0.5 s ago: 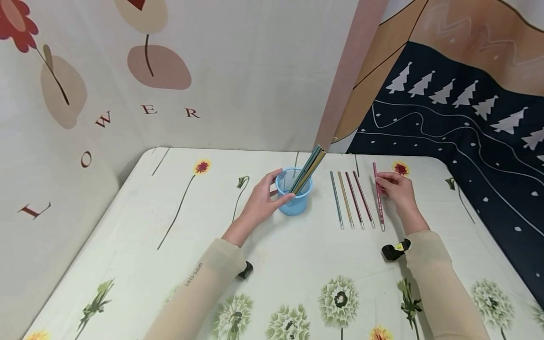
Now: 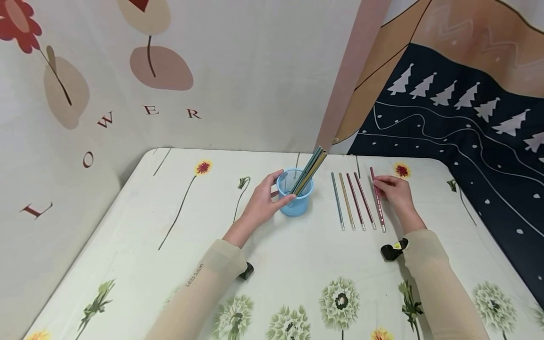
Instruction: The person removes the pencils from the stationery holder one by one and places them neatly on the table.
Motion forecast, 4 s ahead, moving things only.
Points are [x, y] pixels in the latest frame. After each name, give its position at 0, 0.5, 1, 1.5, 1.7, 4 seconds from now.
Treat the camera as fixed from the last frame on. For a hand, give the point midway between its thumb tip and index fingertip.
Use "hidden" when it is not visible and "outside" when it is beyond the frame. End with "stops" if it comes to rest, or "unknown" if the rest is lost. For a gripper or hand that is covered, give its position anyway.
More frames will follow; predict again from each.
right hand: [369, 179] [366, 181] [364, 183] [363, 184] [363, 184] [345, 170]

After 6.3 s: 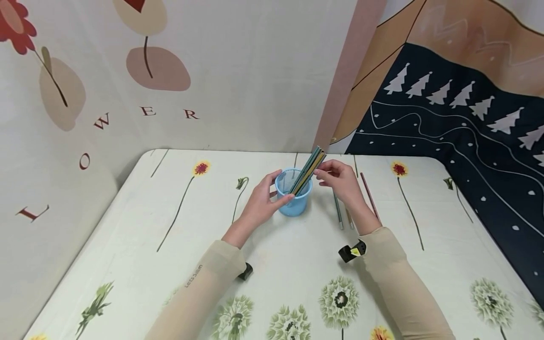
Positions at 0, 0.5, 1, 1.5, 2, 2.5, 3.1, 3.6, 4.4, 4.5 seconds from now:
teal pencil: [308, 176] [318, 167] [333, 157] [352, 153] [363, 162] [374, 169] [387, 177] [389, 183] [388, 191] [388, 191]
right hand: [310, 169] [319, 161] [337, 147] [358, 138] [364, 142] [372, 148] [381, 156] [382, 163] [379, 170] [379, 171]

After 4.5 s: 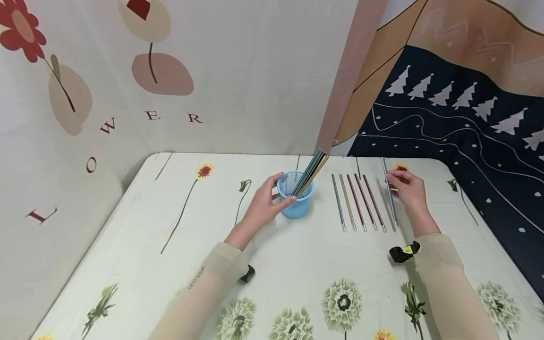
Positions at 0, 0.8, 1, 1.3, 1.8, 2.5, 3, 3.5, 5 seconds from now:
teal pencil: [390, 193] [386, 198] [386, 199] [384, 200] [383, 201] stops
right hand: [381, 173] [375, 180] [375, 181] [374, 182] [372, 184] [371, 187] [372, 184] [371, 180] [315, 172]

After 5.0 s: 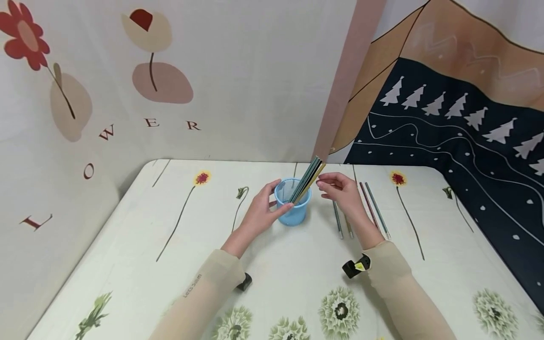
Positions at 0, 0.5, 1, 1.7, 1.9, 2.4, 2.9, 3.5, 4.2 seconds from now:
gold pencil: [310, 184] [310, 185] [312, 183] [322, 176] [329, 170] [331, 169] [336, 167] [348, 169] [368, 173]
right hand: [312, 179] [307, 181] [310, 178] [323, 167] [327, 164] [334, 156] [338, 153] [347, 152] [363, 155]

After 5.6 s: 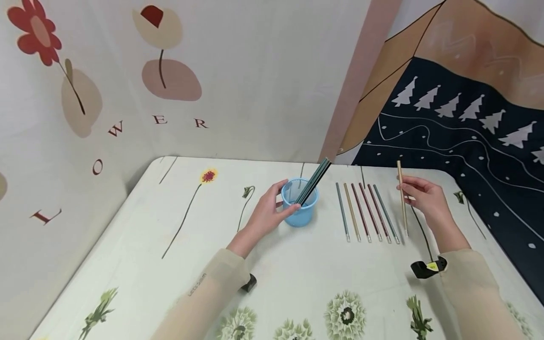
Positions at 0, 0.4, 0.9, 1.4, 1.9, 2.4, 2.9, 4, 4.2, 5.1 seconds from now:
gold pencil: [403, 198] [402, 205] [399, 207] [397, 209] [396, 210] [395, 211] stops
right hand: [393, 180] [392, 187] [388, 192] [388, 193] [387, 196] [385, 198] [384, 199] [385, 191] [382, 188] [360, 177]

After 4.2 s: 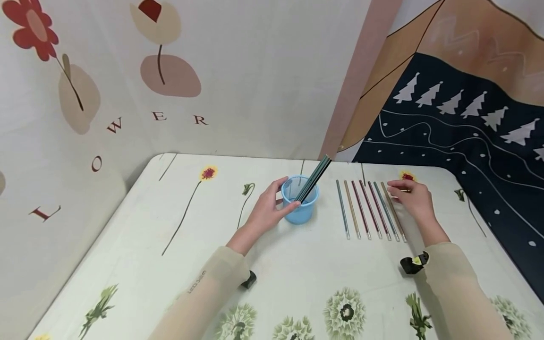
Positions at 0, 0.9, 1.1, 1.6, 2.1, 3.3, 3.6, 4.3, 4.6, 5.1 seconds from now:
black pencil: [315, 181] [315, 181] [315, 181] [315, 181] [315, 181] [317, 180] [320, 178] [327, 172] [330, 169] [339, 163]
right hand: [383, 185] [360, 175] [352, 173] [334, 173] [321, 172] [317, 171] [320, 169] [330, 160] [333, 158] [344, 151]

